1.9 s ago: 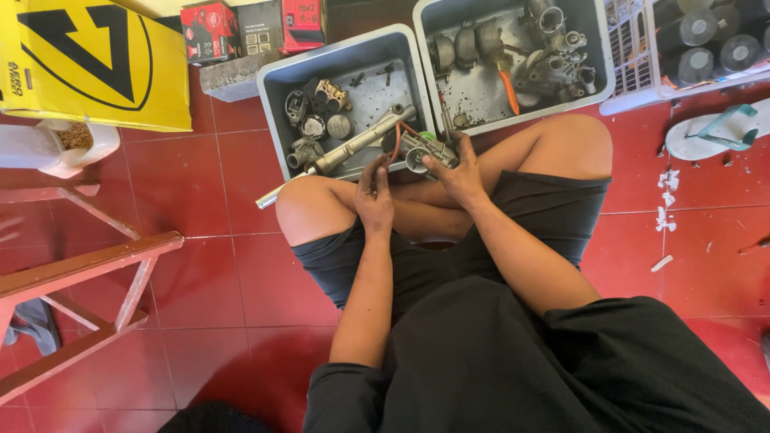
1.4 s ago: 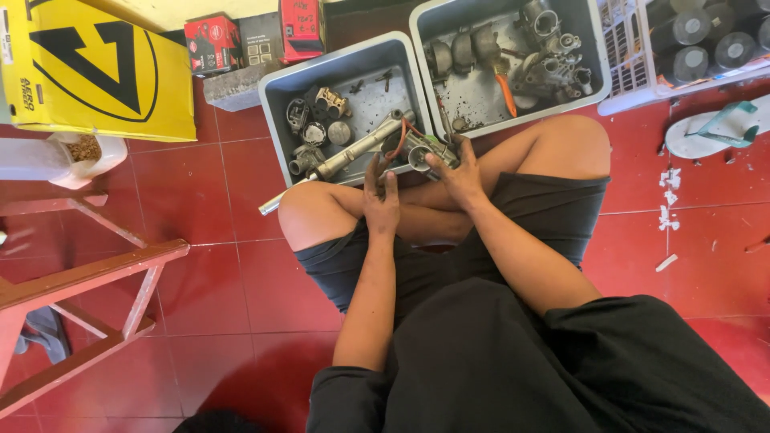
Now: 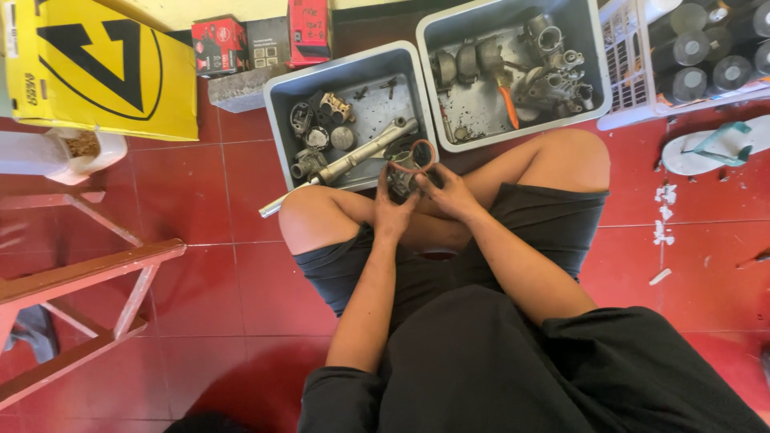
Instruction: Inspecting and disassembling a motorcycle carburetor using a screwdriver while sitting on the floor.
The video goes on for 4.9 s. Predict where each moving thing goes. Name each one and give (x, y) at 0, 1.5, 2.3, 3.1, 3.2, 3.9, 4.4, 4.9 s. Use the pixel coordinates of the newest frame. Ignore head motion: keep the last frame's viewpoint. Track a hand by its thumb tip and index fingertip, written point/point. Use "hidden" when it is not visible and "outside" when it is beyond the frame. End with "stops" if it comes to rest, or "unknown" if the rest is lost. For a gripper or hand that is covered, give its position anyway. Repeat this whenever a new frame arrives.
carburetor with green cap and red hose: (408, 172) (489, 100) (476, 102) stops
silver fork leg with black brake caliper: (345, 162) (345, 162) (345, 162) (333, 166) (326, 156) (393, 74) (363, 129) (397, 154)
black-handled screwdriver: (434, 177) hidden hidden (477, 133) (477, 131) (485, 127) (479, 129) (466, 129)
left hand: (425, 187)/(389, 161) (418, 183)/(416, 167) (406, 180)/(404, 170) (262, 194)/(260, 200) (259, 174)/(254, 182) (438, 38)/(427, 19) (376, 69)/(383, 109) (429, 162)/(428, 177)
right hand: (415, 177)/(419, 174) (476, 114)/(502, 91) (485, 110)/(493, 103) (466, 136)/(465, 135) (470, 132)/(468, 131) (476, 131)/(484, 121) (472, 132)/(477, 123) (460, 134)/(464, 128)

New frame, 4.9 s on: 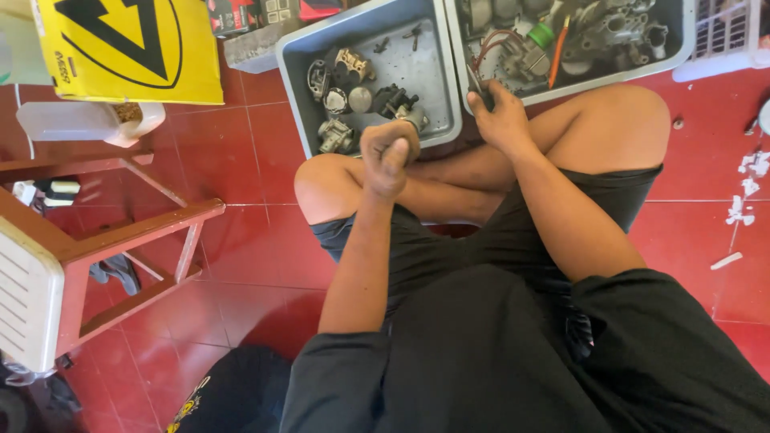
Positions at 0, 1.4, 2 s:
silver fork leg with black brake caliper: (399, 125) (366, 101) (329, 81)
left hand: (406, 146)/(412, 160) (376, 76)/(382, 110) (332, 91)/(362, 122)
right hand: (473, 99)/(480, 91) (391, 70)/(389, 82) (381, 85)/(362, 106)

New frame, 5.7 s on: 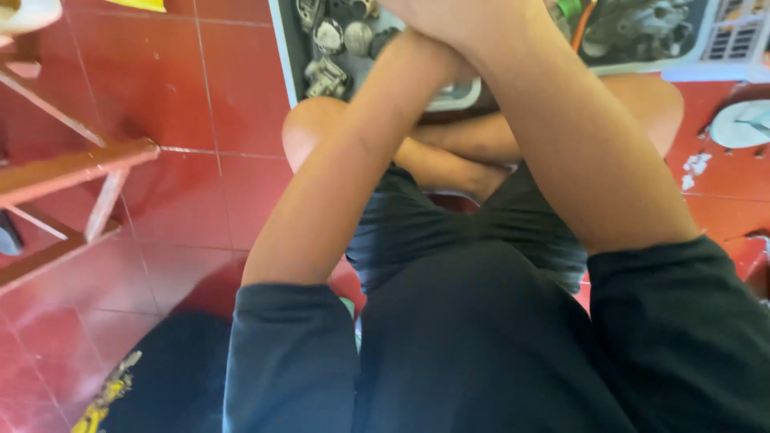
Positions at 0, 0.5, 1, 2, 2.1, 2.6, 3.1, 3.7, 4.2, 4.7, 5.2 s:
silver fork leg with black brake caliper: hidden hidden hidden (457, 138) (452, 137) (441, 142) (427, 138) (434, 72) (419, 72) (429, 127) (392, 130)
black-handled screwdriver: hidden hidden hidden (474, 101) (459, 116) (451, 136) (453, 123) (452, 124) (452, 112) (475, 102) (500, 90)

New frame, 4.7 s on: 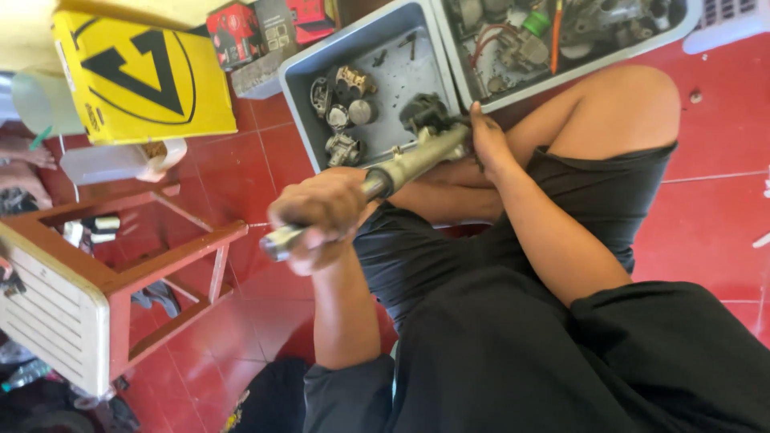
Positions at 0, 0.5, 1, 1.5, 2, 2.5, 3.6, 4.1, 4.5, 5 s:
silver fork leg with black brake caliper: (387, 177) (361, 185) (367, 172) (354, 176) (349, 181) (347, 178) (352, 180) (353, 180) (358, 184) (365, 186)
black-handled screwdriver: (454, 141) (472, 126) (493, 110) (451, 153) (437, 148) (437, 143) hidden (467, 155) (471, 171) (454, 179)
left hand: (315, 243)/(330, 243) (291, 215)/(311, 179) (328, 168)/(340, 169) (339, 169)/(345, 168) (340, 170)/(346, 169) (341, 169)/(346, 167) (358, 170)/(358, 168) (361, 171)/(360, 168) (375, 176)/(380, 176) (381, 181)/(381, 183)
right hand: (472, 108)/(463, 123) (495, 95)/(483, 101) (485, 108)/(495, 107) (450, 168)/(450, 141) (435, 156)/(437, 141) (434, 151)/(435, 140) (454, 148)/(475, 144) (457, 141)/(455, 149) (466, 156)/(469, 176) (455, 159)/(459, 186)

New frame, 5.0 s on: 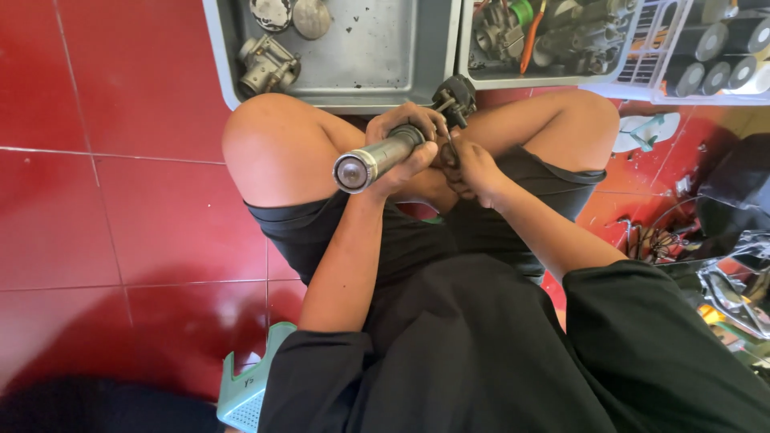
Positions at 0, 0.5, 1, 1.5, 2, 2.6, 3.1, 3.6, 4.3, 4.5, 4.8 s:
silver fork leg with black brake caliper: (401, 142) (421, 159) (424, 165) (398, 143) (408, 124) (446, 164) (469, 159) (446, 139) (443, 140) (451, 146) (465, 161)
black-handled screwdriver: (449, 152) (447, 148) (445, 145) (443, 141) (432, 162) hidden hidden (430, 135) stops
left hand: (439, 144)/(431, 145) (453, 155)/(444, 153) (452, 150)/(443, 155) (435, 134)/(429, 131) (441, 136)/(433, 135) (471, 162)/(460, 153) (488, 148)/(484, 146) (479, 131)/(474, 135) (478, 134)/(473, 140) (486, 140)/(476, 147) (504, 153)/(488, 156)
right hand: (457, 128)/(454, 161) (458, 135)/(454, 167) (449, 148)/(457, 147) (448, 142)/(443, 148) (412, 159)/(437, 171) (412, 161)/(425, 173) (428, 147)/(441, 156) (440, 145)/(447, 152) (434, 155)/(442, 169) (438, 162)/(447, 174) (435, 152)/(439, 168)

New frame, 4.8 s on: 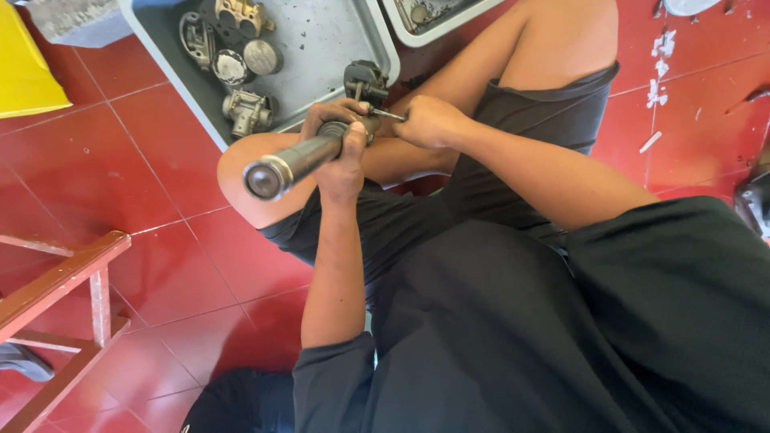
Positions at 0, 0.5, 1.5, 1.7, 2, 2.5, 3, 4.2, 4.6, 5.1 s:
silver fork leg with black brake caliper: (328, 141) (345, 130) (290, 66) (281, 77) (270, 95) (298, 143) (362, 120) (225, 153) (288, 125) (301, 92)
black-handled screwdriver: (393, 115) (397, 108) (386, 83) (384, 78) (429, 61) (414, 34) (415, 49) (392, 41) (419, 44) (429, 40)
left hand: (359, 119)/(357, 126) (373, 113)/(367, 111) (315, 45)/(306, 42) (309, 57)/(292, 50) (308, 78)/(300, 78) (333, 123)/(329, 125) (398, 114)/(389, 114) (201, 143)/(207, 147) (200, 139)/(214, 134) (213, 87)/(248, 89)
right hand: (399, 126)/(414, 137) (407, 114)/(423, 122) (394, 58)/(404, 59) (384, 90)/(406, 75) (411, 55)/(411, 60) (401, 41)/(401, 46) (399, 57)/(401, 57) (391, 37)/(389, 66) (426, 52)/(414, 67) (408, 76)/(415, 69)

